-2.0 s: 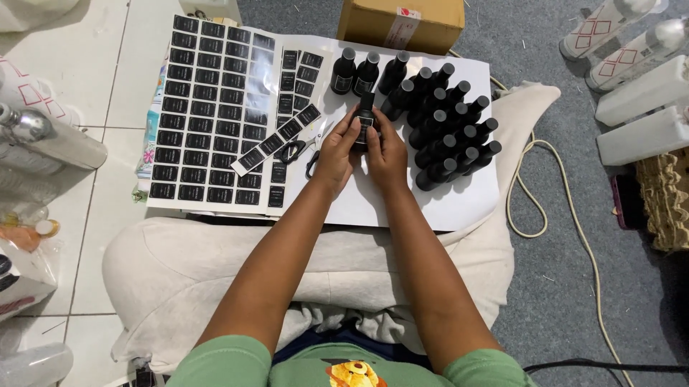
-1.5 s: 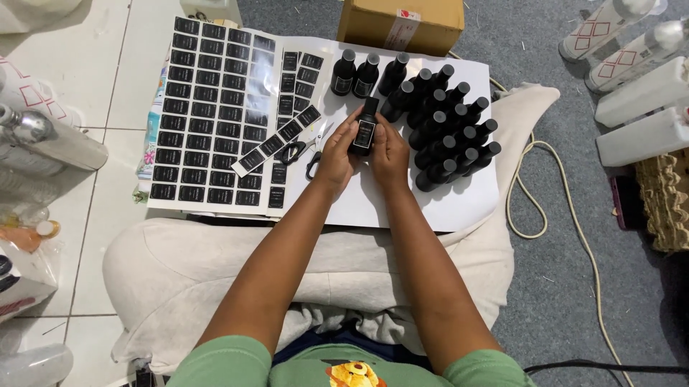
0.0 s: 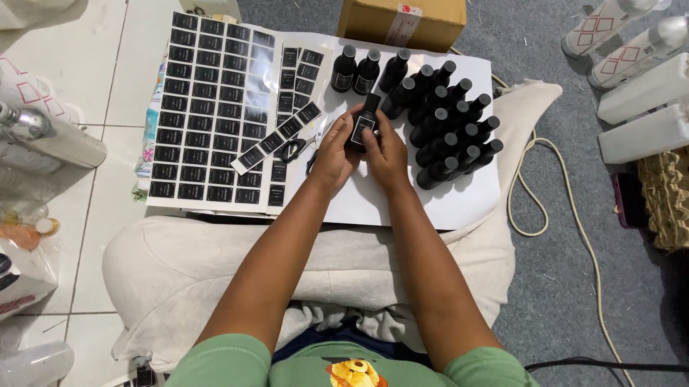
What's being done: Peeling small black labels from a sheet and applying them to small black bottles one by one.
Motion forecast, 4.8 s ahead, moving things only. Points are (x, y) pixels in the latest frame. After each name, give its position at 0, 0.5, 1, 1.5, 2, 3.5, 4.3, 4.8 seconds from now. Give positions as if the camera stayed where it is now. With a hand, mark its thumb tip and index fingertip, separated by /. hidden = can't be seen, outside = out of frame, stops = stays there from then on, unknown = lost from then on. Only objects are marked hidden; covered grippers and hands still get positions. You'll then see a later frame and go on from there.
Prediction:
right hand: (365, 133)/(372, 110) (375, 128)/(372, 111) stops

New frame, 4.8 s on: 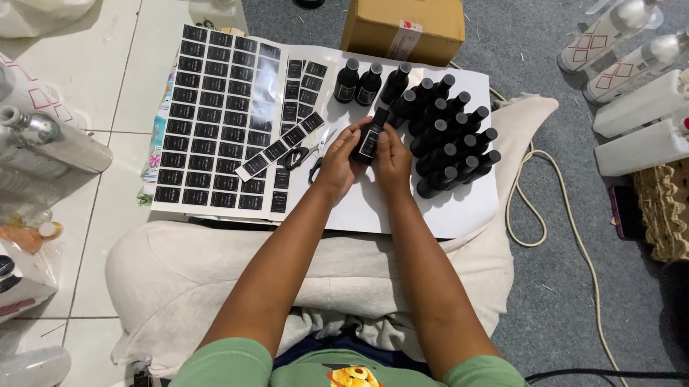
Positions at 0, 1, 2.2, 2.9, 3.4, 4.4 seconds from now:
small black bottle: (371, 137) (374, 136) (364, 133) (375, 137) (377, 120) (352, 96)
left hand: (355, 130)/(367, 117) (362, 133)/(369, 118) (350, 126)/(366, 121) (361, 131)/(373, 119) (345, 107)/(353, 97) (351, 116)/(341, 93)
right hand: (382, 136)/(376, 123) (376, 135)/(377, 120) (376, 135)/(371, 118) (381, 128)/(376, 120) (378, 105)/(392, 106) (375, 107)/(366, 92)

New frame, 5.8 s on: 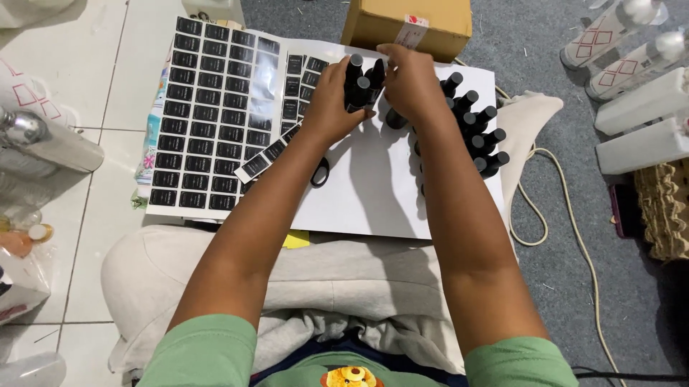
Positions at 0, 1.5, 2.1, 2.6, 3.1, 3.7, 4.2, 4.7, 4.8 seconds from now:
small black bottle: (358, 96) (370, 112) stops
strip of black labels: (276, 149) (309, 119) (315, 111) (328, 98) (338, 92) (340, 88) (346, 91) stops
black-handled scissors: (321, 169) (352, 159) (372, 152) (401, 160) (413, 172) (390, 173) (387, 160) stops
left hand: (369, 114)/(347, 58) (298, 128)/(302, 122) (319, 112)/(320, 107) (334, 100)/(337, 89) (342, 91)/(349, 81) (346, 90)/(352, 79) (353, 97)/(360, 87) stops
right hand: (393, 72)/(382, 50) (352, 160)/(367, 153) (370, 162)/(378, 140) (376, 155)/(387, 118) (382, 158)/(407, 96) (372, 159)/(391, 95) (371, 144)/(387, 83) stops

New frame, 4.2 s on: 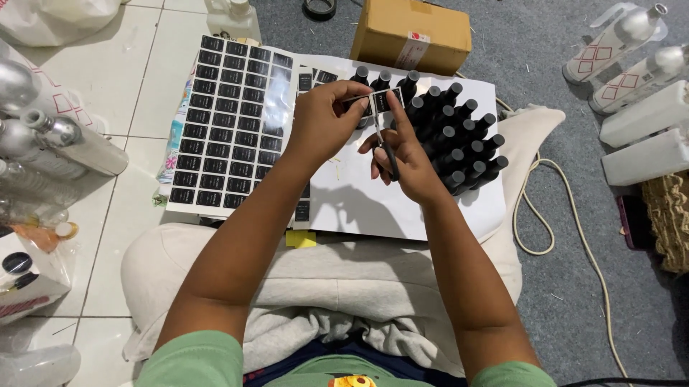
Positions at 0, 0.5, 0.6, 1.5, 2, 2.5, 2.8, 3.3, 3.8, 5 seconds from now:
left hand: (360, 106)/(367, 97) (360, 109)/(368, 98) (362, 110)/(369, 98) (362, 113)/(370, 102) (362, 115)/(368, 102) (361, 115)/(368, 103) (360, 115)/(368, 103) (360, 115)/(368, 104) (360, 116)/(368, 105) (370, 111)/(364, 126)

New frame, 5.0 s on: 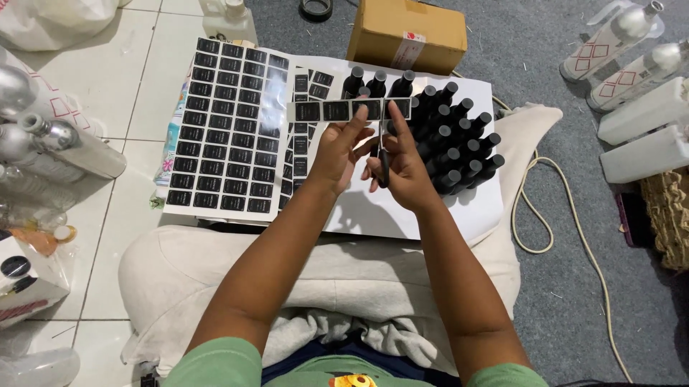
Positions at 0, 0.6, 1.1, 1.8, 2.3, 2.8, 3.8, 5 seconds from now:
strip of black labels: (349, 110) (340, 113) (343, 121) (343, 122) (340, 127) (332, 133) (333, 136) (324, 135)
black-handled scissors: (382, 152) (380, 152) (385, 153) (383, 153) (375, 155) (365, 157) stops
left hand: (365, 113)/(360, 128) (373, 115)/(369, 124) (380, 119)/(381, 138) (378, 123)/(378, 136) (371, 125)/(371, 140) (363, 135)/(362, 147) (360, 139)/(359, 152) (366, 138)/(355, 130)
right hand: (370, 159)/(394, 103) (370, 160)/(391, 106) (376, 160)/(398, 105) (372, 162)/(398, 108) (362, 163)/(389, 111) (354, 164)/(378, 118) (351, 166)/(377, 120) (349, 168)/(386, 119)

